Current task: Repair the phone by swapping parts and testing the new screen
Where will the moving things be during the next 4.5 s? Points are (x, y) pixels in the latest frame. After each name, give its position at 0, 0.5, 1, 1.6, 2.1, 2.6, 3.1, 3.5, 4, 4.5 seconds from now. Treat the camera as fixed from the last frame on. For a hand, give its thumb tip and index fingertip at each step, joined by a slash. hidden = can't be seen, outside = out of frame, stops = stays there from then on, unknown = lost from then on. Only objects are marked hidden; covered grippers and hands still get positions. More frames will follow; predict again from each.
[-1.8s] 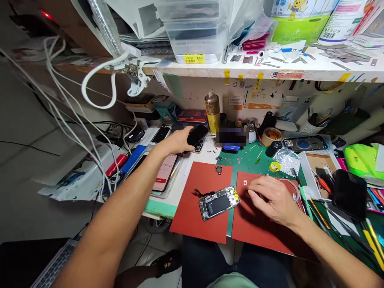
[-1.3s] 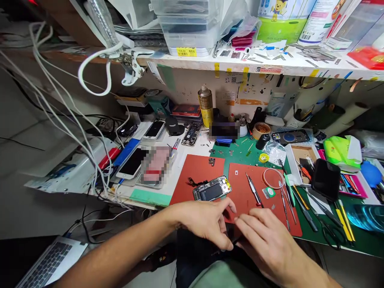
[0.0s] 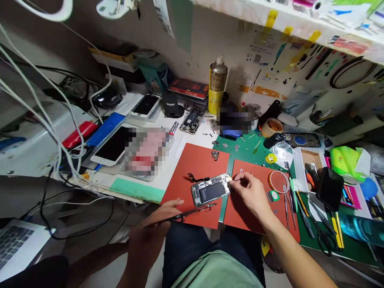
black phone screen assembly: (183, 214) (199, 212) stops
left hand: (169, 221)/(175, 217) (185, 215)/(193, 211) (187, 214)/(194, 210) (186, 213)/(194, 209) (186, 214)/(194, 209) (186, 214)/(194, 210) (187, 214)/(195, 210) (186, 213)/(194, 209) stops
right hand: (231, 179)/(236, 183) (226, 179)/(229, 182) (225, 178)/(230, 181) stops

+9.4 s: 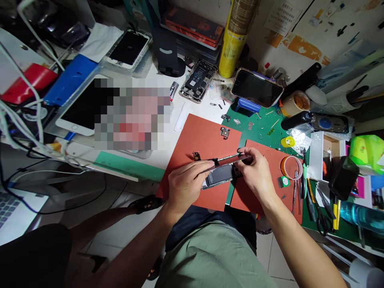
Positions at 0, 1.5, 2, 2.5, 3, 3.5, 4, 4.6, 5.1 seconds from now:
right hand: (238, 161)/(237, 151) (221, 176)/(216, 174) (217, 187)/(213, 185) (220, 186)/(216, 185) (215, 189)/(213, 186) (222, 186)/(217, 188) (218, 189)/(216, 189) (220, 191)/(217, 190) (218, 188)/(215, 186)

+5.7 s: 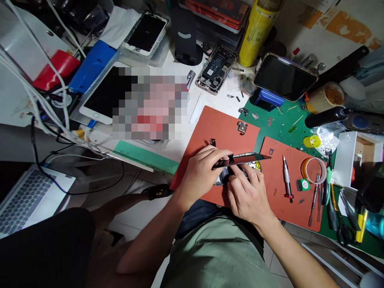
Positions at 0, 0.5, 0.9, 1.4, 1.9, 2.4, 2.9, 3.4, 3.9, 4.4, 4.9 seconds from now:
right hand: (229, 185)/(228, 182) (231, 189)/(229, 182) (229, 187)/(226, 179) (230, 186)/(226, 178) (240, 194)/(236, 187) (235, 191)/(233, 186) (232, 186)/(228, 179) (227, 188)/(226, 175) (225, 189)/(224, 175) (226, 192)/(227, 180) (224, 191)/(224, 179)

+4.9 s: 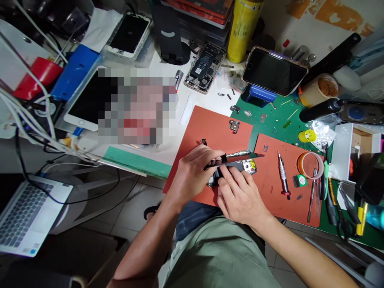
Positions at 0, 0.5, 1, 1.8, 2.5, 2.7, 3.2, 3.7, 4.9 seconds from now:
right hand: (218, 192)/(218, 180) (222, 189)/(218, 178) (222, 187)/(218, 176) (225, 186)/(220, 178) (221, 190)/(219, 178) (220, 190)/(218, 177) (221, 188)/(219, 176) stops

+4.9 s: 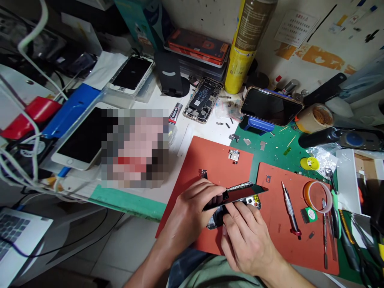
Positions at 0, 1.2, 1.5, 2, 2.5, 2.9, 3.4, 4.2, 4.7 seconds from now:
right hand: (224, 232)/(221, 216) (220, 234)/(215, 213) (217, 232)/(216, 211) (223, 229)/(218, 210) (233, 200)/(233, 207) (226, 195)/(231, 208) stops

